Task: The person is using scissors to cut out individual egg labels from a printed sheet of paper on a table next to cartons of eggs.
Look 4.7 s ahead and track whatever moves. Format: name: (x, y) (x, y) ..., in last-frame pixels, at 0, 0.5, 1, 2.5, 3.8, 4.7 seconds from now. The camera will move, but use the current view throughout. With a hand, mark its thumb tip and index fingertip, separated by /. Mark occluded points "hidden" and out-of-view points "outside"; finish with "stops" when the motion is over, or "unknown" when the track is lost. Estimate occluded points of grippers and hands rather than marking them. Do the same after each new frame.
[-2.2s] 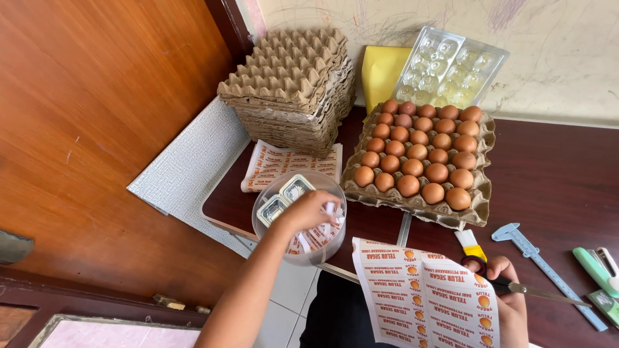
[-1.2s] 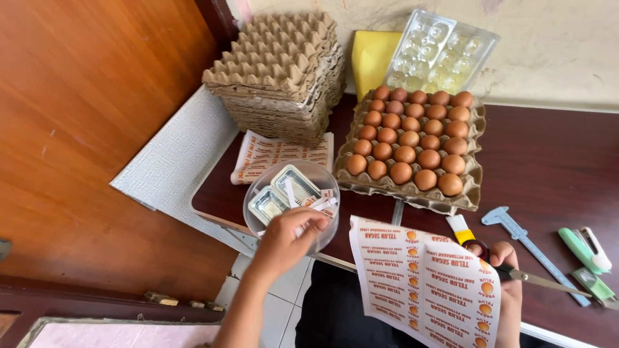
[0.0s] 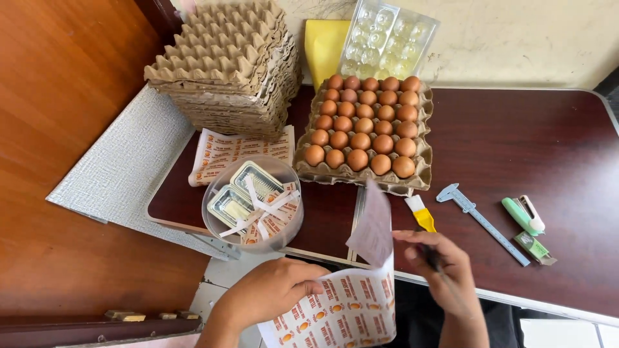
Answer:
printed egg label sheet: (348, 285) (342, 278) (329, 270) (324, 203) (331, 212) (317, 194)
black-handled scissors: (435, 263) (415, 285) (414, 282) (463, 258) (446, 252) (405, 256)
left hand: (314, 285)/(324, 295) (325, 272)/(309, 277) (303, 259)/(282, 269) (247, 128)/(243, 132) (364, 280)/(362, 254) (340, 238)/(310, 244)
right hand: (408, 255)/(407, 245) (388, 264)/(390, 259) (396, 255)/(396, 251) (424, 239)/(423, 235) (405, 235)/(405, 236) (411, 270)/(405, 253)

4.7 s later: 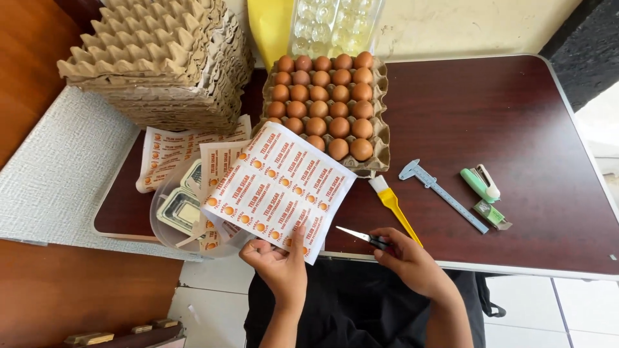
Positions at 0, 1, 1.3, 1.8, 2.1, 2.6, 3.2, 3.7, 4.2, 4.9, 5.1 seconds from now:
printed egg label sheet: (271, 189) (272, 181) (276, 169) (258, 157) (256, 167) (256, 169) (267, 172) stops
black-handled scissors: (369, 239) (382, 232) (371, 238) (351, 247) (355, 241) (335, 253) (344, 242) (347, 239) (347, 235) stops
left hand: (299, 231)/(269, 242) (328, 229)/(316, 204) (331, 206)/(317, 184) (321, 185)/(305, 168) (319, 198)/(311, 185) (319, 203)/(311, 189) (330, 211)/(319, 193) (339, 214)/(326, 195) (338, 213)/(327, 194) (334, 215)/(322, 196) (334, 216)/(322, 198)
right hand: (376, 253)/(369, 236) (371, 256)/(372, 239) (355, 265)/(363, 248) (339, 269)/(349, 255) (342, 264)/(354, 249) (326, 281)/(323, 252) (334, 268)/(330, 245) (337, 265)/(335, 247) stops

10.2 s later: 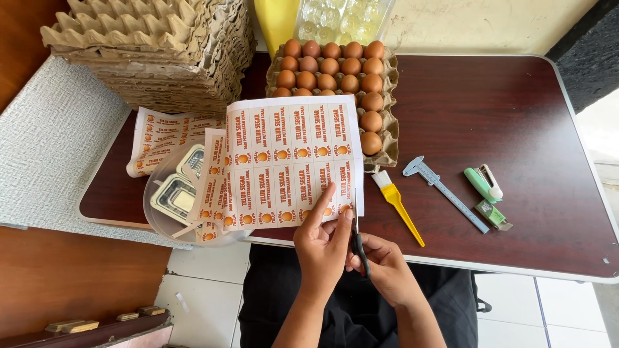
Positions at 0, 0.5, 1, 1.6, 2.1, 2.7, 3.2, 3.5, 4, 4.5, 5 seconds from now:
printed egg label sheet: (281, 165) (278, 167) (279, 167) (283, 169) (289, 172) stops
left hand: (348, 214)/(334, 187) (349, 215)/(334, 188) (350, 215)/(335, 189) (343, 214)/(338, 198) (351, 217)/(347, 201) (354, 218)/(348, 199) stops
right hand: (349, 260)/(343, 251) (348, 260)/(343, 253) (349, 260)/(344, 255) (340, 270)/(338, 249) (347, 268)/(346, 248) (356, 262)/(346, 242) stops

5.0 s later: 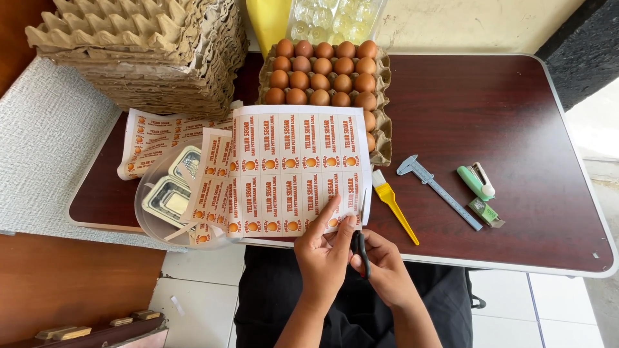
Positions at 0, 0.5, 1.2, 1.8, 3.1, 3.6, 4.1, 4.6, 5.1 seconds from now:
right hand: (351, 257)/(347, 249) (351, 258)/(346, 246) (351, 257)/(346, 247) (351, 257)/(347, 245) (347, 258)/(347, 250) (351, 258)/(348, 246) (359, 253)/(346, 231) stops

